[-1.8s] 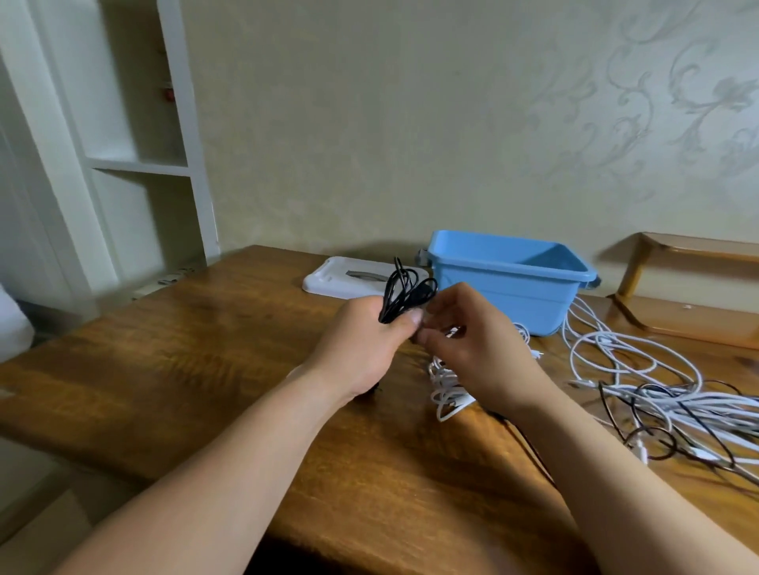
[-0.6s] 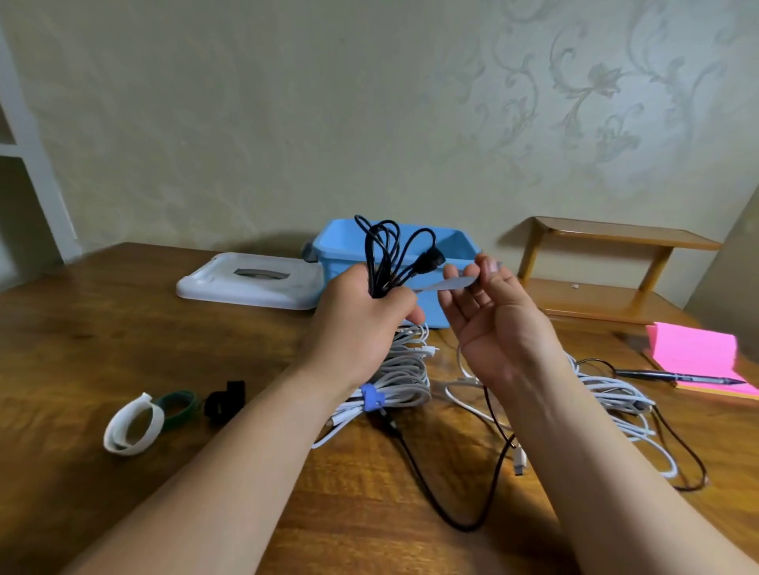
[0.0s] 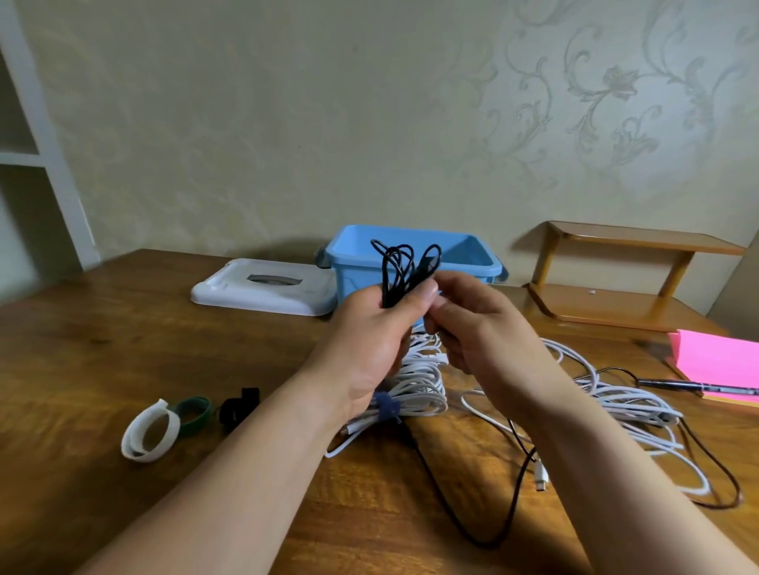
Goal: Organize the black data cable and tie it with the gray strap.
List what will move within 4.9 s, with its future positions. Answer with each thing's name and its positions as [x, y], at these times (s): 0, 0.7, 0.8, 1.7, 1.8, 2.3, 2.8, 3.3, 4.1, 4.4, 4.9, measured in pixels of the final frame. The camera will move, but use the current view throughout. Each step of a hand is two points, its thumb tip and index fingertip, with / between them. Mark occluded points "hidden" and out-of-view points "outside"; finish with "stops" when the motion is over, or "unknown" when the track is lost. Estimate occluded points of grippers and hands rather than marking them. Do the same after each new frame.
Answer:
black data cable: [401, 279] [380, 272] [401, 274] [406, 274] [402, 272] [413, 285] [419, 284] [420, 273] [446, 276] [432, 276] [421, 293]
gray strap: [434, 296] [426, 280] [399, 296] [401, 292] [399, 289] [408, 296] [414, 292] [412, 291] [430, 289] [415, 289] [420, 287]
left hand: [427, 289]/[436, 302] [399, 292]/[395, 305] [416, 299]/[418, 305] [382, 273]/[389, 317] [382, 270]/[399, 305] [400, 274]/[425, 261] [404, 269]/[407, 286] [395, 279]/[400, 310] [430, 302]/[429, 297] [403, 285]/[402, 307] [405, 289]/[429, 328]
right hand: [434, 295]/[416, 288] [441, 288]/[434, 302] [417, 299]/[411, 314] [422, 301]/[419, 311] [426, 300]/[418, 312] [423, 304]/[404, 320] [432, 294]/[426, 299] [428, 299]/[421, 305] [439, 287]/[436, 315] [427, 297]/[415, 312] [431, 281]/[411, 307]

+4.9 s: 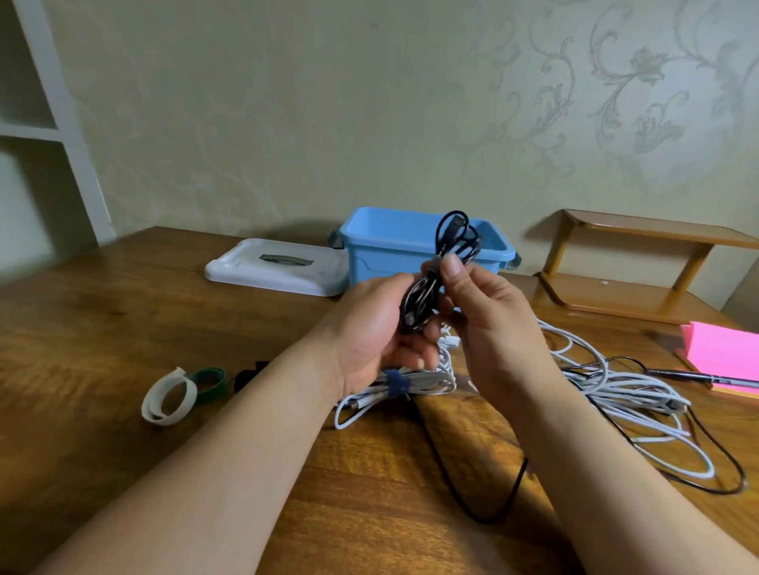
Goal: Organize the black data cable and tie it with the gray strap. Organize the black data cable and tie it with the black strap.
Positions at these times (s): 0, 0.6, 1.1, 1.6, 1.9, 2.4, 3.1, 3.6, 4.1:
black data cable: [436, 270] [456, 269] [395, 363] [440, 428] stops
gray strap: [435, 266] [455, 266] [432, 301] [411, 333] [399, 350] stops
black data cable: [587, 391] [587, 391] [587, 391] [587, 391] [706, 572] [722, 524] [747, 542] [714, 536] [454, 458]
left hand: [419, 269]/[442, 308] [396, 247]/[408, 275] [405, 382]/[406, 307] [390, 422]/[437, 369] [444, 547]/[456, 483] [429, 498]/[470, 448] [452, 371]/[435, 397] [349, 322]/[388, 365] [412, 372]/[391, 386]
right hand: [446, 261]/[424, 288] [453, 262]/[442, 267] [416, 329]/[393, 316] [457, 406]/[462, 425] [487, 524]/[476, 501] [480, 442]/[460, 431] [476, 403]/[473, 404] [445, 440]/[448, 431] [468, 414]/[479, 418]

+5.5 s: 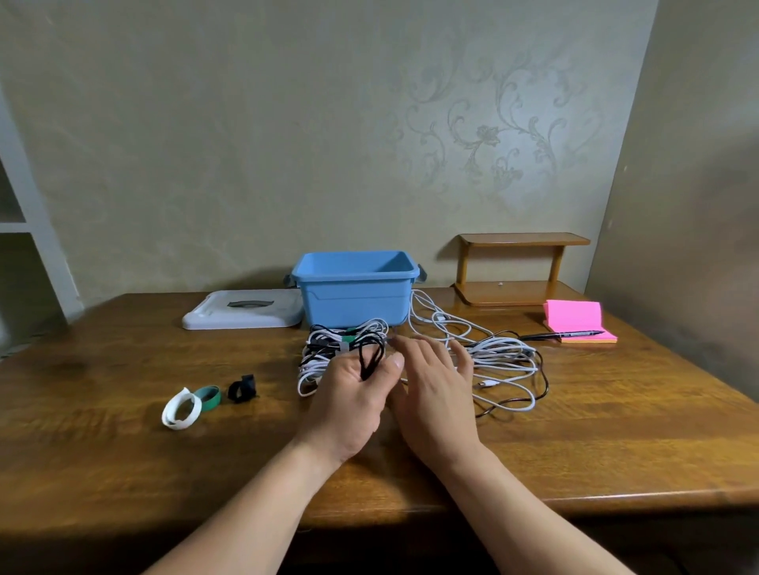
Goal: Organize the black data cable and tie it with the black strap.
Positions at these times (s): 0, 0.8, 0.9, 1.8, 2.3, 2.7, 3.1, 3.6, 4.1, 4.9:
black data cable: [371, 353] [337, 330] [332, 328] [385, 359] [325, 341] [351, 344] [298, 323] [398, 379] [365, 351] [327, 334]
left hand: [399, 355]/[384, 392] [356, 309]/[379, 321] [355, 323]/[377, 329] [386, 393]/[392, 377] [340, 346]/[328, 375] [383, 328]/[395, 351] [314, 318]/[325, 342] [416, 399]/[396, 396] [398, 332]/[395, 357] [308, 303]/[334, 325]
right hand: [394, 371]/[395, 348] [369, 338]/[377, 342] [356, 359]/[355, 339] [376, 376]/[381, 376] [417, 348]/[416, 361] [380, 381]/[370, 373] [405, 397]/[417, 401] [413, 359]/[423, 376] [412, 346]/[409, 354] [406, 374]/[417, 381]

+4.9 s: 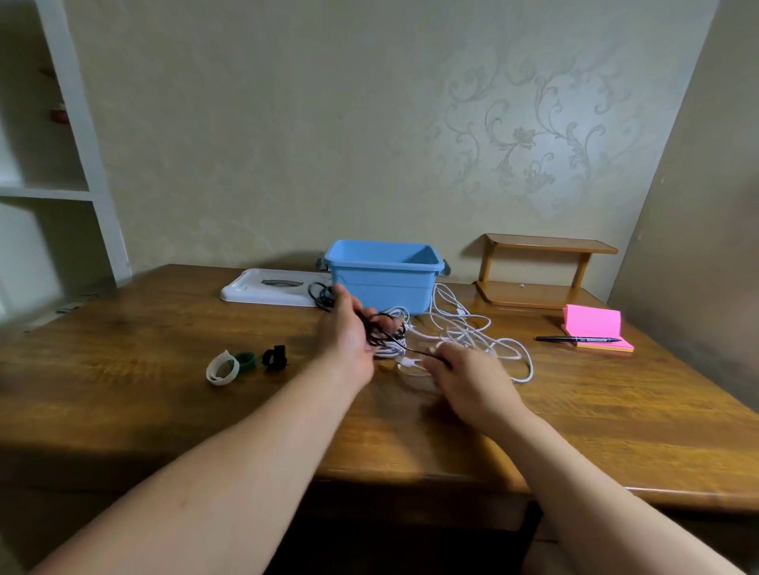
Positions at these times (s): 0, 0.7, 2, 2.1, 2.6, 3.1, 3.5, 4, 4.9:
black data cable: [356, 314] [402, 336] [355, 309] [356, 312] [354, 318] [362, 343] [323, 313] [216, 296] [323, 305]
black strap: [274, 358] [274, 358] [274, 358] [274, 358] [274, 358] [274, 358] [271, 358] [268, 357] [357, 329]
left hand: [341, 285]/[363, 307] [420, 341]/[407, 369] [373, 302]/[379, 318] [379, 305]/[385, 320] [372, 313]/[381, 326] [376, 358]/[386, 348] [328, 322]/[343, 322] [235, 293]/[228, 324] [342, 319]/[342, 330]
right hand: [424, 358]/[434, 366] [433, 344]/[436, 345] [402, 344]/[401, 340] [404, 341]/[412, 324] [390, 347]/[392, 339] [360, 308]/[353, 316] [318, 293]/[316, 308] [262, 354]/[282, 359] [361, 327]/[349, 320]

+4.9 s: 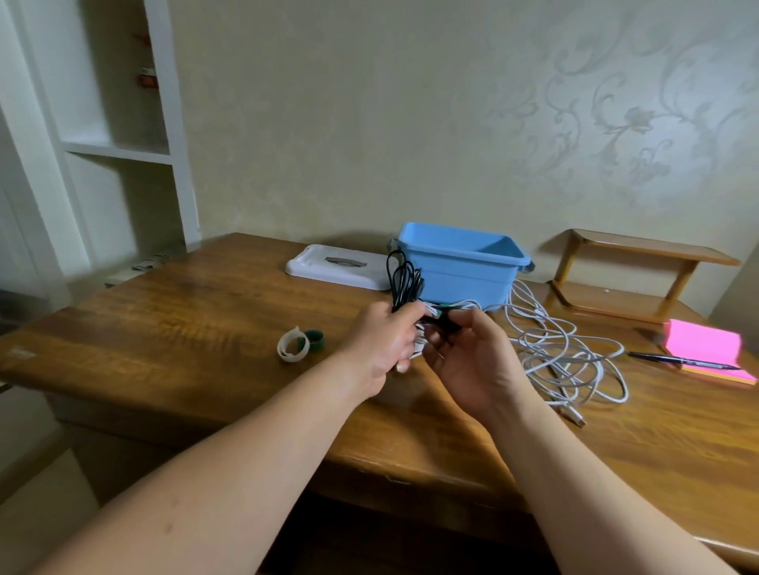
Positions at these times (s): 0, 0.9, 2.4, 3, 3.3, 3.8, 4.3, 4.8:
black data cable: [404, 290] [422, 301] [482, 324] [479, 325] [490, 333] [494, 325] [494, 328] [505, 323]
black strap: [444, 321] [488, 334] [484, 347] [471, 337] [481, 343] [490, 331] [487, 334] [497, 330]
left hand: [425, 309]/[423, 320] [451, 307]/[450, 320] [480, 343]/[475, 360] [453, 328]/[469, 357] [480, 316]/[494, 312] [480, 306]/[488, 325] [483, 337]/[482, 323] [494, 328]/[487, 359]
right hand: [446, 320]/[433, 310] [497, 325]/[489, 323] [480, 341]/[477, 363] [479, 348]/[475, 360] [486, 351]/[475, 354] [496, 336]/[490, 344] [496, 335]/[487, 349] [500, 343]/[488, 346]

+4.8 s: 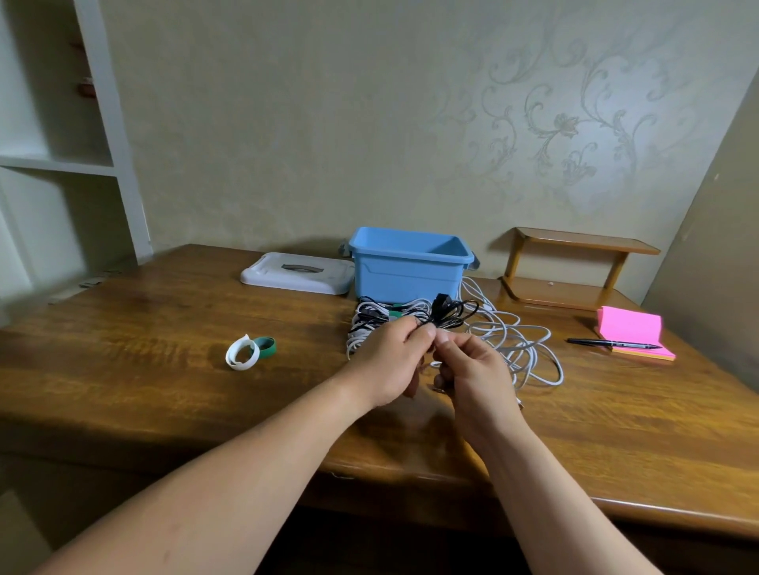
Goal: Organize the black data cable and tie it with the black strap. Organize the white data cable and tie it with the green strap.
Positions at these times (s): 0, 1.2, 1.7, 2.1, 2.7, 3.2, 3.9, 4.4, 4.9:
black data cable: [441, 318] [435, 322] [421, 318] [406, 275] [387, 304] stops
black strap: [433, 325] [430, 326] [426, 322] [423, 276] [387, 308] [387, 308] hidden hidden hidden
white data cable: [517, 352] [517, 352] [517, 352] [517, 352] [517, 352] [498, 346] [430, 350] [416, 330] [423, 347]
left hand: [431, 323]/[427, 353] [421, 317]/[430, 342] [414, 310]/[433, 342] [356, 297]/[360, 301] [352, 303]/[353, 301] [478, 400]/[478, 380] [396, 328]/[410, 329] [442, 335]/[422, 323] [369, 302]/[381, 310]
right hand: [440, 337]/[429, 341] [429, 325]/[433, 346] [427, 330]/[418, 334] [427, 278]/[426, 278] [423, 287]/[415, 288] [493, 399]/[477, 382] [438, 331]/[436, 312] [421, 309]/[431, 350] [436, 333]/[439, 335]

